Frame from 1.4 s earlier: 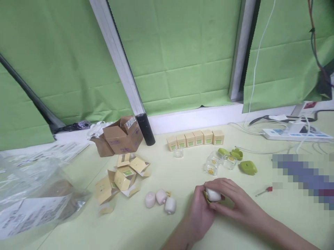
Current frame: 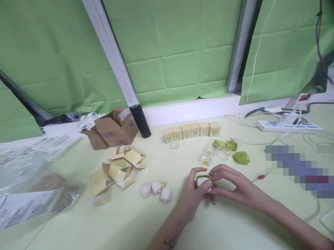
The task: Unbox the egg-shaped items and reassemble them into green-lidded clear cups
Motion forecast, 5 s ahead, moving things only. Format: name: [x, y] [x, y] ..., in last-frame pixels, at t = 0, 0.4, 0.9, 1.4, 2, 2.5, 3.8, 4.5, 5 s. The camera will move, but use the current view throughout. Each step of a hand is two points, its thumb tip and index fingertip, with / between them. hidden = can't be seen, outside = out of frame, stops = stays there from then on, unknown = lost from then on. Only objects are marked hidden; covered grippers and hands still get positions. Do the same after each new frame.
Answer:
green lid: [201, 180] [202, 185] [205, 180] [203, 177] [237, 152] [227, 157] [214, 191] [210, 194] [211, 194]
white egg-shaped item: [204, 183] [205, 188] [206, 186] [206, 184] [230, 155] [225, 165] hidden hidden hidden
small yellow carton: [135, 158] [135, 158] [135, 158] [135, 158] [135, 158] [135, 158] [135, 158] [135, 158] [154, 148]
small yellow loop: [206, 162] [206, 162] [206, 162] [206, 162] [206, 161] hidden [201, 171] stops
left hand: [211, 182]/[208, 175] [215, 187]/[211, 187] [207, 180]/[209, 179] [202, 177]/[204, 174] [212, 165]/[201, 149] [201, 178]/[206, 165] [221, 207]/[209, 188] [181, 178]/[172, 149] [157, 150]/[154, 147]
right hand: [215, 190]/[212, 187] [216, 194]/[220, 197] [215, 188]/[214, 188] [214, 186]/[207, 177] [230, 153]/[228, 139] [224, 158]/[219, 153] [215, 204]/[207, 192] [211, 201]/[202, 191] [213, 202]/[202, 187]

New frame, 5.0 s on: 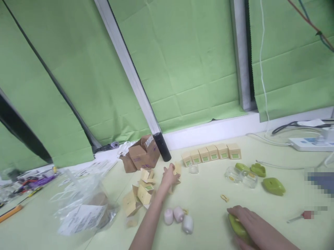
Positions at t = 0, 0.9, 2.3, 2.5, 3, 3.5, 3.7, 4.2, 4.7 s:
small yellow carton: [175, 170] [248, 218] [232, 207] [233, 209] [235, 211] [237, 214] [224, 200] [194, 174] [179, 160]
left hand: [179, 172]/[176, 169] [244, 226]/[228, 190] [236, 217]/[225, 194] [239, 231]/[226, 203] [242, 234]/[224, 200] [243, 236]/[228, 201] [222, 211]/[213, 189] unknown
right hand: [242, 237]/[226, 216] [244, 195]/[248, 198] [240, 220]/[235, 187] [242, 205]/[237, 196] [241, 200]/[237, 193] [234, 198]/[234, 200] [239, 196]/[237, 187] [235, 215]/[230, 222] [227, 199]/[220, 195]

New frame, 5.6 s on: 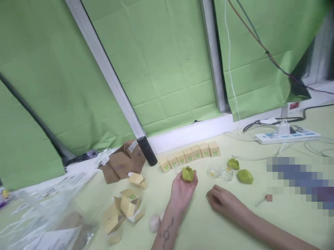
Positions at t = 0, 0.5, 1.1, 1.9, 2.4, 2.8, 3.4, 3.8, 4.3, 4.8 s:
small yellow loop: hidden hidden hidden [210, 207] [213, 201] [201, 212] [212, 218] hidden hidden hidden
green lid: [188, 174] [203, 199] [207, 204] [209, 207] [212, 201] [202, 216] [210, 214] [205, 218] hidden hidden
white egg-shaped item: [174, 227] [174, 227] [174, 227] [174, 227] [174, 227] [174, 227] [212, 196] [213, 220] [214, 226] [213, 223]
left hand: [185, 167]/[189, 168] [198, 198]/[206, 195] [203, 203]/[209, 204] [213, 212]/[204, 212] [198, 203]/[203, 200] [189, 210]/[202, 195] [204, 205]/[212, 205] [205, 212]/[210, 213] [204, 212]/[214, 215] [208, 215]/[214, 216]
right hand: [213, 198]/[209, 201] [209, 201]/[205, 202] [209, 205]/[207, 208] [211, 214]/[203, 195] [212, 216]/[202, 194] [188, 203]/[183, 198] [210, 203]/[205, 189] [213, 225]/[201, 217] [213, 228]/[199, 220] [217, 230]/[198, 218]

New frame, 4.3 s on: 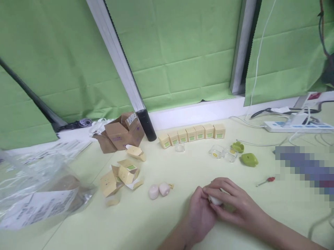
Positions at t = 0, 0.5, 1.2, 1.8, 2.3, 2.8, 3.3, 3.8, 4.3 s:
small yellow loop: hidden hidden hidden hidden hidden hidden hidden [235, 160] [221, 181]
green lid: hidden hidden hidden [210, 192] [213, 193] [215, 196] [230, 186] [227, 161] [219, 187]
white egg-shaped item: [216, 199] [216, 197] [216, 197] [211, 199] [214, 200] [216, 202] [221, 185] [220, 163] hidden
clear plastic cup: [217, 151] [217, 151] [217, 151] [217, 151] [217, 151] [217, 151] [217, 151] [211, 160] [211, 191]
left hand: [206, 187]/[217, 190] [211, 189]/[216, 191] [211, 193]/[217, 195] [226, 206]/[218, 193] [227, 203]/[221, 197] unknown
right hand: [215, 201]/[203, 194] [219, 203]/[203, 192] [219, 204]/[206, 190] [227, 203]/[220, 202] [232, 206]/[228, 209] [235, 211]/[232, 215] [222, 191]/[219, 176] [225, 167]/[221, 154] [220, 196]/[208, 181]

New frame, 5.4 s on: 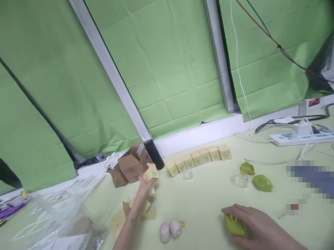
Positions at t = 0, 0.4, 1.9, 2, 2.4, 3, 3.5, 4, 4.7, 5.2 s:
small yellow loop: [234, 219] [241, 189] hidden hidden hidden hidden hidden hidden hidden hidden
green lid: [235, 224] [237, 191] hidden hidden hidden hidden hidden hidden hidden hidden
clear plastic cup: [229, 203] [230, 194] hidden hidden hidden hidden hidden hidden hidden hidden
small yellow carton: [185, 196] [212, 202] [233, 228] [233, 225] [210, 209] [219, 214] [228, 215] [227, 216] [211, 200] [164, 177]
right hand: [241, 238]/[222, 217] [233, 195]/[229, 182] [230, 197]/[229, 203] [231, 193]/[227, 201] outside/[223, 234] [235, 224]/[226, 211] [232, 206]/[226, 193] [225, 200]/[222, 203] [233, 193]/[228, 189] [230, 198]/[226, 193]

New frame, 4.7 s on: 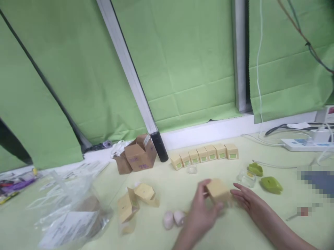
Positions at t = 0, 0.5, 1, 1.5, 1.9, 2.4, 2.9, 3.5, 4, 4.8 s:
small yellow carton: [219, 192] [169, 167] stops
clear plastic cup: [192, 169] [192, 169] [200, 173] [221, 232] [233, 206] [228, 197] stops
small yellow loop: [186, 212] [186, 212] [186, 212] [214, 192] [237, 176] [286, 156] [239, 195] hidden hidden [231, 217]
green lid: [271, 185] [271, 185] [271, 185] [271, 185] [271, 185] [272, 181] [223, 192] [230, 204] [234, 214] [242, 226]
left hand: [217, 202]/[208, 181] [170, 163]/[167, 159] [201, 178]/[201, 177] outside/[212, 212] [233, 224]/[229, 199] [283, 196]/[281, 169] [228, 198]/[224, 187] [242, 221]/[235, 206] [232, 210]/[233, 214] [234, 211]/[232, 218]
right hand: [239, 188]/[232, 184] [235, 192]/[230, 188] [231, 204]/[226, 204] [196, 203]/[193, 194] [238, 177]/[234, 182] [287, 155]/[279, 159] [244, 199]/[237, 199] [241, 211]/[232, 211] [248, 216]/[238, 218] [246, 225]/[237, 210]

